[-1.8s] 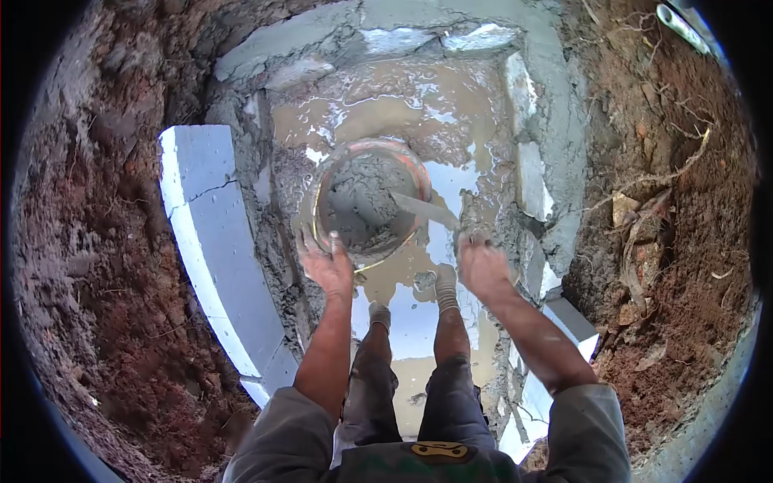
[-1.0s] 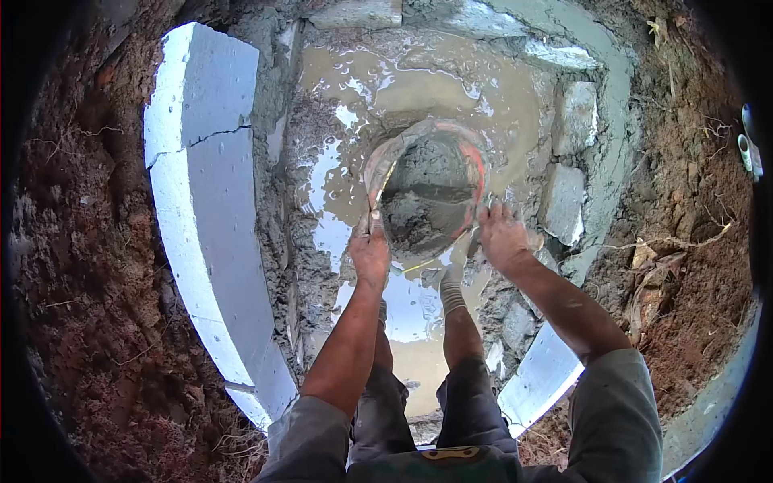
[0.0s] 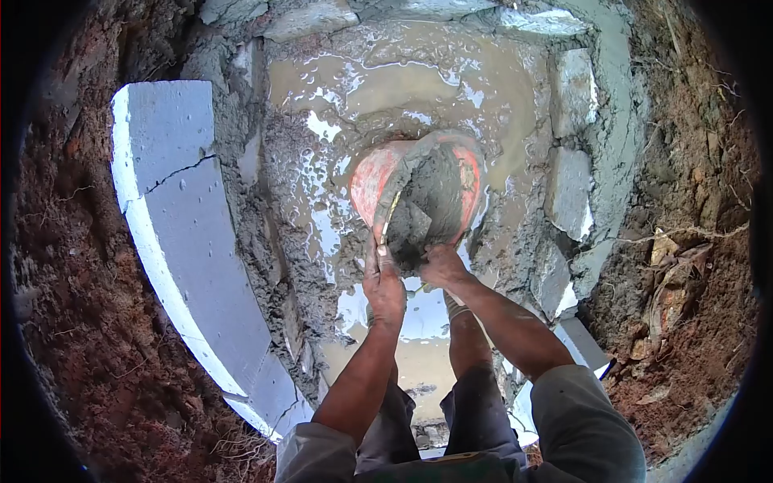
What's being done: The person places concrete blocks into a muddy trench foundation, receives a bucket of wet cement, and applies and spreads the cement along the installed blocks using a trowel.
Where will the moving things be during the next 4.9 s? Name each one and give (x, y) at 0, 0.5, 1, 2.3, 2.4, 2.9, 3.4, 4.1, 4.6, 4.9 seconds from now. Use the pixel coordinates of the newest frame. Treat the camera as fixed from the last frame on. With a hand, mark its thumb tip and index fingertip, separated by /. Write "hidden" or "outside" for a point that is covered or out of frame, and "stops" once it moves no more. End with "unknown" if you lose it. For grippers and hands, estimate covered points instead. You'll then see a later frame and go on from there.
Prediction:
steel trowel with wooden handle: (413, 229) (406, 233) (580, 306) (592, 292) (594, 278) (603, 327) (438, 354) hidden hidden hidden
orange mortar bucket: (419, 197) (390, 189) stops
left hand: (386, 251)/(377, 234) (350, 243)/(337, 228) (555, 274)/(543, 264) (540, 273)/(521, 272) (531, 278)/(509, 272) (455, 272)/(433, 253) outside unknown
right hand: (423, 262)/(424, 256) (419, 278)/(422, 273) (581, 379)/(587, 372) (574, 292)/(567, 290) (571, 282)/(564, 284) (572, 357)/(568, 353) (471, 359)/(478, 325) outside unknown

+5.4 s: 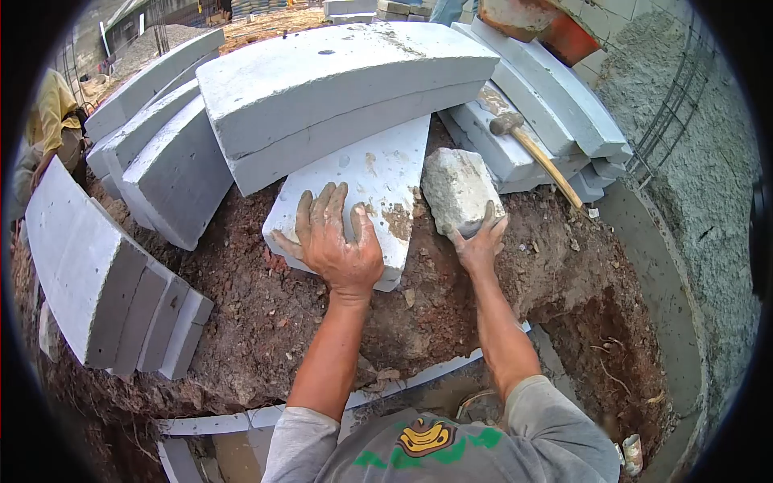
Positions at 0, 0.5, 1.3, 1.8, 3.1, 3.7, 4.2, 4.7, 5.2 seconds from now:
long white concrete block: (343, 75) (352, 68) (353, 93) (477, 161) (500, 405) (547, 461) (544, 478) (543, 480) (538, 482)
left hand: (360, 212)/(347, 189) (346, 219)/(331, 199) (330, 225)/(288, 210) (355, 316)/(349, 274) (511, 429)/(506, 438) (538, 459)/(533, 467) (531, 471)/(521, 476) stops
right hand: (455, 228)/(495, 201) (207, 158)/(185, 107) (398, 100)/(379, 108) (599, 232)/(567, 207) outside (549, 479)/(566, 477) outside/(561, 482) stops

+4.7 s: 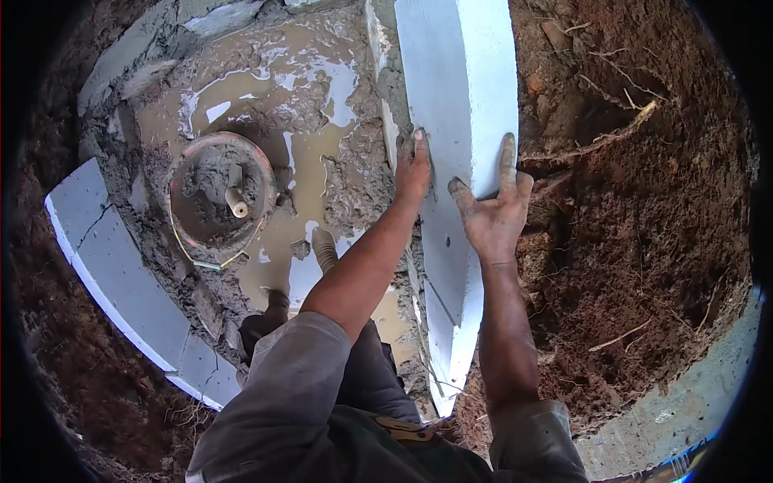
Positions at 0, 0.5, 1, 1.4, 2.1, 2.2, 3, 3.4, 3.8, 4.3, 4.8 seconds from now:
long white concrete block: (461, 127) (459, 139) (454, 128) (455, 131) (454, 150) (454, 149) (453, 130) (456, 136) (453, 129) (452, 122) (464, 152)
left hand: (418, 135)/(418, 138) (415, 137)/(412, 139) (419, 138)/(417, 142) (416, 139)/(421, 137) (478, 179)/(426, 143) (497, 188)/(435, 140) (485, 192)/(433, 148) (484, 190)/(434, 144) (490, 189)/(437, 142) (485, 189)/(435, 145) (330, 280)/(307, 247)
right hand: (462, 190)/(513, 142) (458, 192)/(507, 145) (463, 189)/(513, 141) (463, 190)/(514, 141) (476, 231)/(528, 198) (480, 254)/(527, 225) (475, 241)/(501, 205) (669, 204)/(610, 185) (575, 78)/(547, 111) (568, 200)/(523, 235) (453, 322)/(470, 316)

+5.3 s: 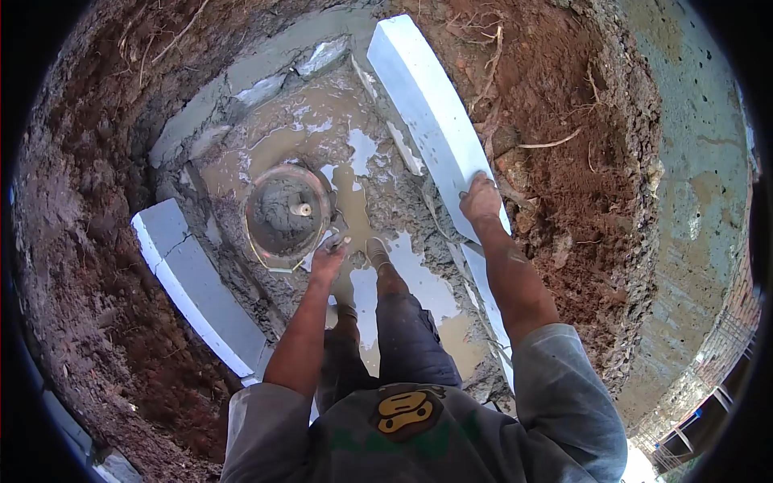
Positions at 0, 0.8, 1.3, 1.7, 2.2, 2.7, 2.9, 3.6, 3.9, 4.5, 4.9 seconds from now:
steel trowel with wooden handle: (298, 208) (298, 208) (298, 208) (299, 212) (316, 184) (365, 143) (364, 124) (398, 148) (347, 171) (401, 227) (370, 208)
left hand: (349, 242)/(340, 240) (258, 297)/(255, 289) (253, 352)/(255, 347) (299, 335)/(300, 332) (293, 307)/(291, 303) (333, 273)/(330, 270) (332, 263)/(329, 262) (350, 253)/(346, 252) (310, 282)/(312, 277) (334, 262)/(333, 259) (315, 277)/(314, 273)
right hand: (464, 193)/(483, 176) (372, 272)/(382, 265) (291, 257)/(290, 244) (298, 218)/(300, 209) (338, 221)/(346, 210) (371, 174)/(378, 170) (370, 155)/(376, 153) (408, 180)/(416, 178) (371, 206)/(380, 200) (417, 253)/(417, 258) (384, 234)/(389, 235)

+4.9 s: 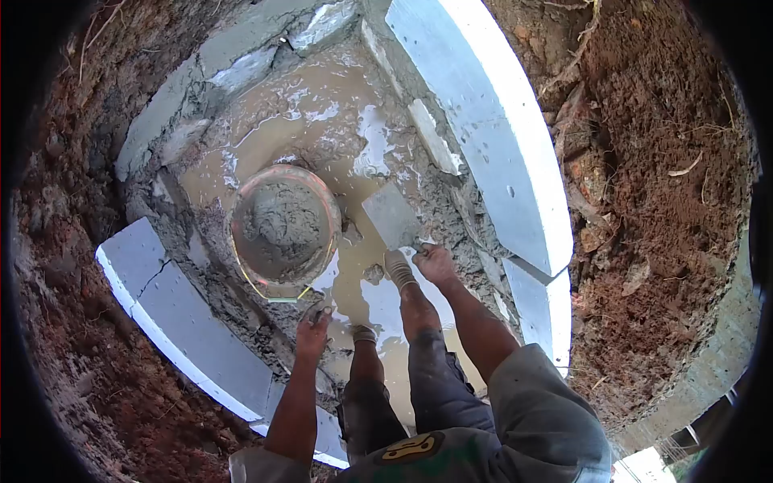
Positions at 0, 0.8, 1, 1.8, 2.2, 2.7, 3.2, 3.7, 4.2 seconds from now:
steel trowel with wooden handle: (395, 220) (467, 221) (464, 235) (479, 367) (426, 277) (475, 250) (460, 287) (495, 336) (498, 347)
left hand: (328, 313)/(326, 305) (367, 300)/(362, 294) (333, 309)/(329, 303) (331, 340)/(326, 331) (334, 330)/(330, 322) (385, 321)/(381, 314) (382, 340)/(378, 333) (314, 361)/(310, 352) (408, 358)/(403, 348)
right hand: (415, 254)/(420, 254) (480, 257)/(488, 256) (482, 270)/(490, 269) (486, 378)/(481, 376) (448, 310)/(451, 306) (483, 283)/(489, 277) (473, 323)/(481, 315) (490, 372)/(489, 375) (512, 370)/(517, 364)

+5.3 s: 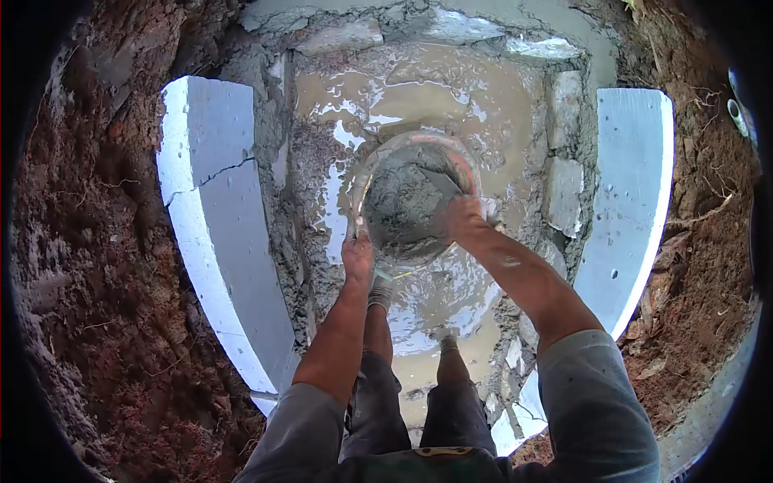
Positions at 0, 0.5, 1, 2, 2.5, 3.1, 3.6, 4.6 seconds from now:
steel trowel with wooden handle: (431, 199) (418, 219) (469, 275) (605, 396) (613, 388) (616, 378) (594, 393) (601, 376)
left hand: (355, 231)/(357, 222) (373, 227)/(374, 222) (376, 257)/(389, 249) (590, 326)/(588, 320) (581, 316)/(579, 308) (587, 318)/(581, 311) (578, 317)/(573, 310) (594, 333)/(595, 322)
right hand: (451, 218)/(453, 215) (427, 252)/(433, 242) (485, 327)/(486, 317) (585, 425)/(587, 426) (600, 413)/(593, 413) (604, 405)/(598, 403) (580, 422)/(574, 422) (575, 402)/(574, 403)

